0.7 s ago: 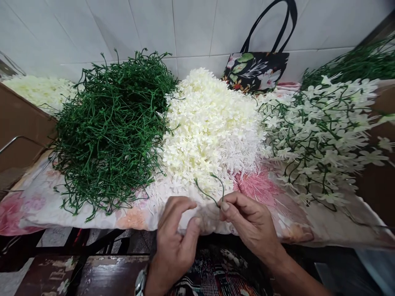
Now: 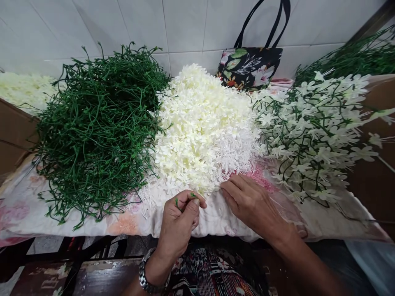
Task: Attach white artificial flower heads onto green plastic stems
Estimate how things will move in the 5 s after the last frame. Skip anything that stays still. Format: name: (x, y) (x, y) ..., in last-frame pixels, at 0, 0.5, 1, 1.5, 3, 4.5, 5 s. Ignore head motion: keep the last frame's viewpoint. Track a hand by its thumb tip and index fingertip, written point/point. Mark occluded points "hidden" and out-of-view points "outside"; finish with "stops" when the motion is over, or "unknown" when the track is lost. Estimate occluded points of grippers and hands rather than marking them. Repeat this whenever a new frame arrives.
forked green plastic stem: (186, 199) (190, 199) (183, 197) (183, 198) (184, 207) (183, 211) (194, 212)
white artificial flower head: (204, 195) (212, 201) (206, 196) (206, 199) (208, 200) (210, 209) (227, 206)
left hand: (204, 197)/(203, 206) (214, 200)/(209, 205) (203, 194)/(202, 198) (206, 197)/(200, 199) (203, 200)/(203, 207) (206, 206)/(207, 212) (205, 206)/(216, 202)
right hand: (227, 188)/(224, 194) (221, 214)/(211, 214) (235, 163)/(233, 168) (242, 182)/(239, 178) (215, 208)/(211, 211) (210, 224)/(213, 196) (230, 205)/(231, 210)

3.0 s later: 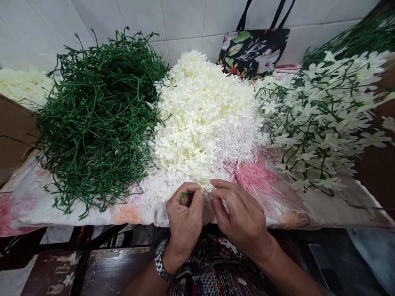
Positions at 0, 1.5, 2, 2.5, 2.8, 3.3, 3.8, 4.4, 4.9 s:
forked green plastic stem: (185, 197) (183, 200) (193, 202) (206, 214) (207, 215) (209, 215) (214, 215) (205, 210) (210, 217)
white artificial flower head: (207, 189) (209, 197) (227, 194) (220, 203) (218, 204) (216, 202) (216, 201) (216, 200) (218, 205)
left hand: (203, 189)/(203, 195) (205, 195)/(207, 200) (205, 195)/(216, 191) (206, 209)/(223, 198) (205, 212)/(219, 211) (206, 210)/(210, 223) (206, 212)/(210, 222) (205, 208)/(206, 220) (208, 209)/(209, 224)
right hand: (215, 196)/(211, 199) (210, 212)/(213, 184) (230, 194)/(230, 198) (225, 202)/(223, 207) (226, 202)/(222, 207) (223, 200)/(221, 209) (223, 199)/(221, 208) (221, 209)/(218, 197) (227, 205)/(222, 212)

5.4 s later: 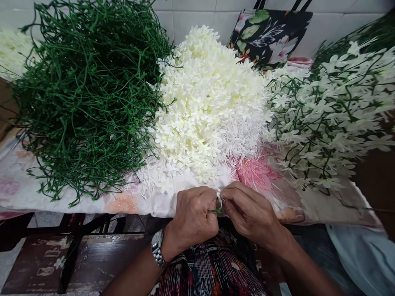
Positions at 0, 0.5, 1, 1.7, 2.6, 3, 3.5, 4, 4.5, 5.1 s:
forked green plastic stem: (215, 210) (202, 202) (200, 195) (198, 185) (192, 175) (186, 174) (187, 179) (186, 182) (185, 183) (192, 183)
white artificial flower head: (219, 197) (216, 199) hidden hidden hidden (197, 194) (199, 204) (199, 210) (206, 217) (200, 202)
white artificial flower head: hidden hidden hidden hidden (214, 172) (214, 178) (212, 179) stops
left hand: (207, 205)/(210, 215) (201, 203)/(213, 199) (214, 212)/(220, 218) (199, 179)/(209, 182) (206, 169)/(211, 173) (208, 172)/(202, 170) (209, 178)/(203, 177) (212, 178)/(203, 180) (212, 178)/(202, 183) (201, 180)/(206, 182)
right hand: (227, 198)/(222, 206) (243, 200)/(241, 196) (230, 216)/(221, 220) (243, 176)/(237, 179) (248, 174)/(243, 176) (233, 177)/(231, 180) (220, 180)/(216, 183) (217, 182)/(212, 184) (208, 189)/(208, 173) (216, 179)/(217, 184)

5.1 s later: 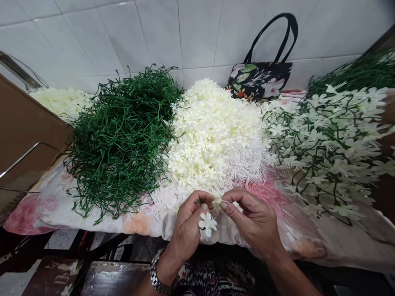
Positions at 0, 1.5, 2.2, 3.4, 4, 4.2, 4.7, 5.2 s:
forked green plastic stem: (201, 204) (211, 213) (211, 213) (214, 215) (211, 212) (210, 213) (207, 217) (215, 225)
white artificial flower head: (208, 224) (216, 225) (214, 223) (217, 233) (216, 226) (214, 225) (208, 237) (215, 242)
white artificial flower head: (217, 202) (214, 207) (212, 207) (216, 209) (213, 205) (211, 205) (213, 206) (219, 216)
left hand: (208, 202)/(213, 204) (208, 209)/(211, 222) (207, 210)/(210, 225) (208, 212)/(213, 219) (206, 209)/(210, 218) (204, 208)/(209, 218) (208, 211)/(208, 217) (213, 215)/(216, 222)
right hand: (222, 201)/(223, 206) (220, 207)/(218, 213) (217, 208)/(217, 213) (223, 211)/(221, 215) (218, 207)/(216, 215) (216, 208)/(214, 215) (223, 214)/(221, 205) (226, 215)/(222, 221)

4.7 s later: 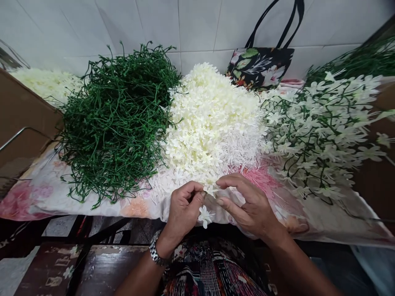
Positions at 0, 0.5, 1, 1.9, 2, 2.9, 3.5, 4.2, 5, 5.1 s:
forked green plastic stem: (204, 199) (211, 206) (210, 204) hidden hidden hidden hidden hidden hidden hidden
white artificial flower head: (210, 189) (215, 198) (213, 194) hidden hidden hidden hidden hidden hidden hidden
white artificial flower head: hidden hidden hidden hidden hidden (215, 187) (215, 187) (218, 187) (219, 193) (220, 195)
left hand: (204, 193)/(205, 199) (210, 198)/(212, 204) (209, 194)/(212, 200) (192, 187)/(200, 186) (196, 190)/(205, 190) (192, 185)/(201, 185) (201, 186)/(209, 190) (209, 188)/(212, 190) (209, 196)/(214, 205) (212, 197)/(216, 205)
right hand: (220, 196)/(217, 188) (222, 197)/(218, 202) (219, 195)/(215, 200) (373, 150)/(360, 144) (280, 168)/(273, 169) (237, 177)/(237, 185) (242, 187)/(237, 191) (234, 190)/(230, 197) (231, 197)/(225, 201) (231, 196)/(226, 201)

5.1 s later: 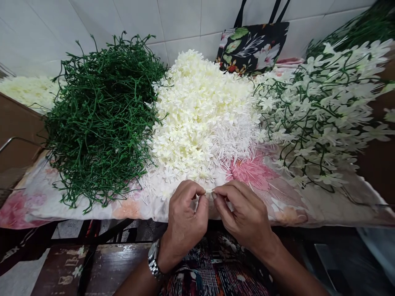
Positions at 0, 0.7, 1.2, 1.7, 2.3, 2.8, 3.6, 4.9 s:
white artificial flower head: (208, 192) (211, 196) (208, 199) (217, 194) (216, 195) (214, 195) (214, 196) (213, 209)
forked green plastic stem: hidden hidden hidden hidden hidden (142, 183) (168, 172) (203, 210)
left hand: (200, 195)/(204, 203) (202, 197)/(210, 197) (202, 197)/(208, 204) (160, 204)/(170, 203) (134, 177)/(138, 185) (163, 192)/(168, 201) (173, 199)/(174, 203) (203, 208)/(210, 224)
right hand: (220, 193)/(214, 199) (220, 196)/(215, 200) (212, 205)/(207, 190) (220, 195)/(220, 198) (218, 198)/(218, 199) (216, 198)/(217, 202) (217, 196)/(217, 201) (218, 208)/(213, 213)

